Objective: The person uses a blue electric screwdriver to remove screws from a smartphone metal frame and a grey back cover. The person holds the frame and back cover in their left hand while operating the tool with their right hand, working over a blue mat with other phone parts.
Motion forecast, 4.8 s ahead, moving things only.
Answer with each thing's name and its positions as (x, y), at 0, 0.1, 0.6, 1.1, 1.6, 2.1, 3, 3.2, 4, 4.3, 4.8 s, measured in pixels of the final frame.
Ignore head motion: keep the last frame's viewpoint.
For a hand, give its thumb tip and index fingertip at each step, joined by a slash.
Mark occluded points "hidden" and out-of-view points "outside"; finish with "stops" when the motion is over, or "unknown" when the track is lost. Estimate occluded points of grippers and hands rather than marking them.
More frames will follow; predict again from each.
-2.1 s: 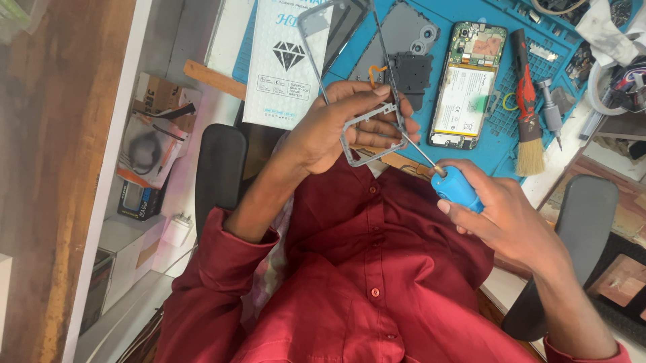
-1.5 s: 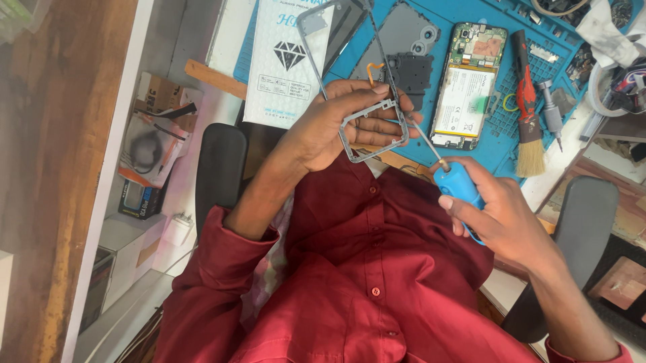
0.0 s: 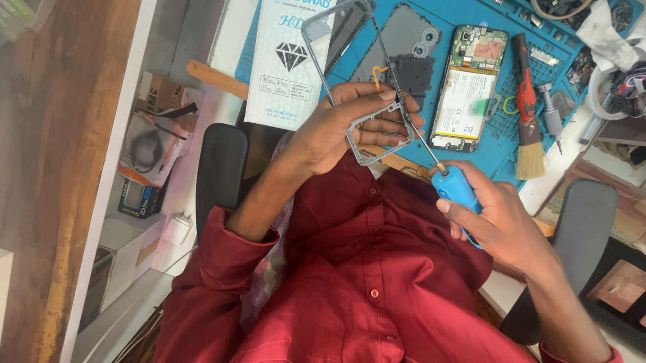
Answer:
blue electric screwdriver: (453, 189) (454, 189) (459, 193) (459, 191) (455, 182) (448, 181) (450, 176) (450, 175) (503, 216) (510, 223) (481, 190)
grey metal smartphone frame: (357, 81) (359, 81) (359, 79) (355, 82) (356, 77) (356, 77) (354, 75) (354, 79) (422, 116) (434, 116) (391, 64)
left hand: (388, 93)/(411, 105) (388, 93)/(411, 104) (396, 95)/(416, 108) (391, 102)/(413, 112) (398, 106)/(418, 97) (403, 116)/(414, 92) (403, 102)/(414, 88) (403, 101)/(413, 87) (465, 135)/(478, 121) (476, 135)/(491, 119) (452, 103)/(466, 79)
right hand: (440, 204)/(434, 176) (439, 204)/(435, 177) (444, 210)/(434, 186) (447, 210)/(438, 179) (440, 199)/(435, 170) (435, 200)/(431, 168) (434, 190)/(427, 162) (436, 189)/(430, 162) (482, 224)/(483, 197) (487, 228)/(492, 200) (463, 204)/(463, 165)

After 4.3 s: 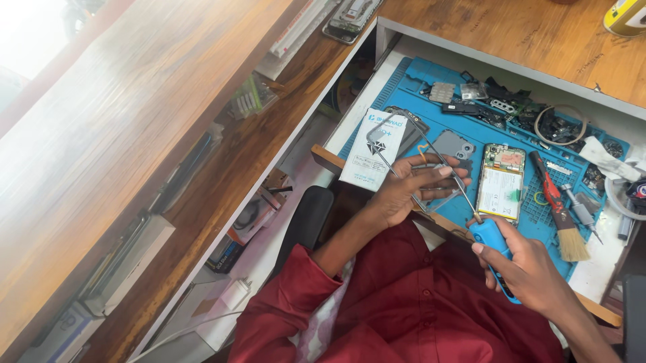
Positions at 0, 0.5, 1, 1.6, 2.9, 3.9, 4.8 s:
blue electric screwdriver: (490, 241) (456, 209) (447, 197) (450, 201) (504, 188) (461, 199) (409, 261)
grey metal smartphone frame: (416, 163) (382, 130) (373, 126) (368, 123) (488, 186) (421, 211) (360, 167)
left hand: (444, 172)/(453, 164) (419, 148)/(427, 137) (408, 144)/(415, 130) (405, 140)/(414, 127) (462, 232)/(462, 159) (452, 268)/(421, 184) (353, 238)/(362, 137)
right hand: (472, 243)/(475, 227) (444, 218)/(441, 194) (436, 209)/(434, 187) (437, 213)/(434, 192) (475, 182)/(494, 167) (431, 210)/(439, 184) (396, 275)/(384, 235)

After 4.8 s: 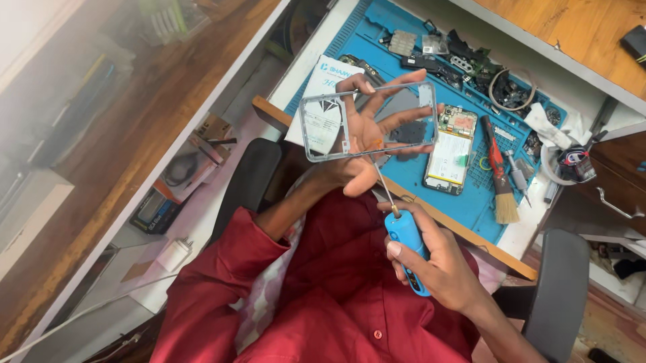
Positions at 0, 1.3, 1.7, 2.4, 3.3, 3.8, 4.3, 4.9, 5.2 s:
blue electric screwdriver: (404, 234) (410, 234) (411, 231) (419, 223) (431, 209) (412, 231) (409, 236) (413, 231) (415, 229)
grey metal smartphone frame: (369, 121) (386, 129) (386, 123) (386, 113) (390, 146) (404, 132) (393, 121) (394, 123) (391, 118)
left hand: (355, 191)/(374, 94) (375, 208)/(392, 82) (374, 206)/(369, 87) (415, 147)/(372, 89) (424, 163)/(416, 135) (399, 200)/(368, 118) (395, 196)/(355, 115) (400, 194)/(358, 117) (400, 190)/(353, 114)
right hand: (390, 245)/(382, 208) (401, 244)/(385, 221) (405, 241)/(387, 219) (423, 230)/(394, 211) (420, 219)/(414, 191) (405, 243)/(387, 219) (402, 246)/(385, 222) (405, 240)/(389, 218) (407, 238)/(391, 216)

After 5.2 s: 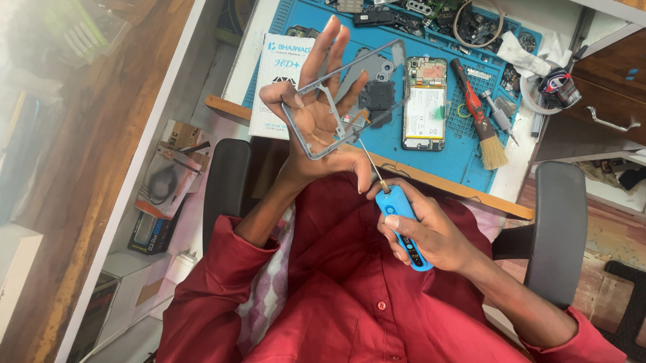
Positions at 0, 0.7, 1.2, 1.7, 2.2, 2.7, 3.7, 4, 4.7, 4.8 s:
blue electric screwdriver: (396, 208) (396, 207) (399, 206) (410, 200) (402, 206) (401, 208) (403, 205) stops
grey metal smartphone frame: (346, 99) (352, 100) (356, 99) (355, 91) (361, 99) stops
left hand: (369, 173)/(306, 102) (373, 175)/(312, 96) (374, 174)/(313, 98) (358, 145)/(307, 93) (374, 157)/(315, 84) (372, 159)/(314, 87) (376, 154)/(315, 91) (372, 152)/(312, 85) (377, 151)/(318, 96) (374, 149)/(315, 90)
right hand: (388, 219)/(372, 198) (388, 218)/(372, 196) (391, 218)/(376, 194) (404, 208)/(388, 185) (394, 218)/(378, 196) (397, 218)/(372, 188) (398, 217)/(380, 196) (399, 212)/(382, 192) (399, 216)/(381, 200) (400, 214)/(382, 198)

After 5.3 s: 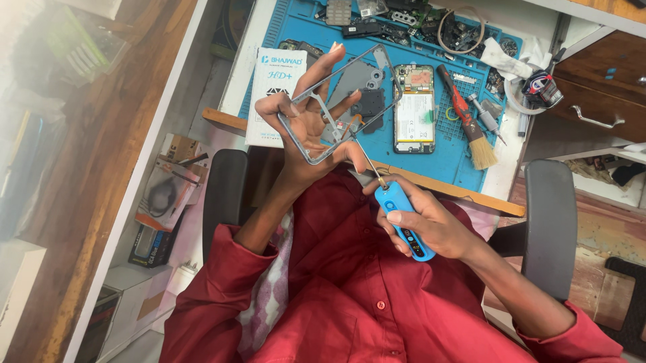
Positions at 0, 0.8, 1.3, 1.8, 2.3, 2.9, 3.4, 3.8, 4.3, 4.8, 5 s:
blue electric screwdriver: (395, 204) (402, 200) (401, 204) (406, 198) (416, 192) (422, 198) (391, 213) (387, 213) (393, 208) (397, 206) (405, 199)
grey metal smartphone frame: (341, 103) (341, 105) (335, 119) (357, 155) (361, 155) (347, 131) (349, 118) (337, 111) (333, 107) stops
left hand: (361, 149)/(300, 94) (354, 156)/(299, 104) (368, 148)/(315, 96) (392, 159)/(366, 92) (392, 165)/(360, 102) (384, 163)/(346, 106) (366, 173)/(300, 121) (358, 166)/(289, 123) (354, 167)/(284, 117) (349, 162)/(281, 113) (350, 167)/(281, 108)
right hand: (391, 213)/(371, 189) (395, 211)/(378, 188) (398, 214)/(379, 190) (396, 210)/(389, 176) (404, 205)/(395, 172) (407, 211)/(397, 181) (381, 226)/(369, 200) (379, 226)/(365, 202) (383, 221)/(370, 197) (391, 217)/(376, 194) (395, 212)/(381, 188)

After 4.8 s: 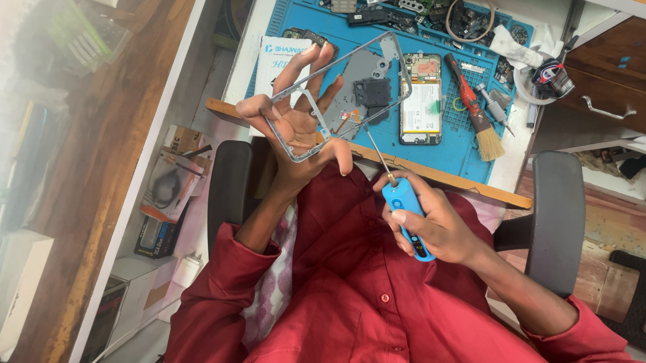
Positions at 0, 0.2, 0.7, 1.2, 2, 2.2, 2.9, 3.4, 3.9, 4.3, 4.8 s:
left hand: (353, 156)/(283, 105) (355, 161)/(284, 100) (359, 166)/(289, 104) (359, 162)/(289, 98) (358, 157)/(289, 98) (356, 151)/(291, 98) (355, 148)/(290, 101) (355, 149)/(291, 101) (354, 150)/(291, 94) (353, 156)/(288, 100) (358, 153)/(291, 102)
right hand: (396, 212)/(380, 188) (400, 207)/(385, 182) (387, 213)/(374, 188) (390, 214)/(391, 186) (389, 217)/(390, 164) (389, 217)/(378, 166) (392, 217)/(381, 185) (392, 216)/(393, 164) (388, 213)/(382, 169) (392, 209)/(383, 168) (386, 214)/(374, 179)

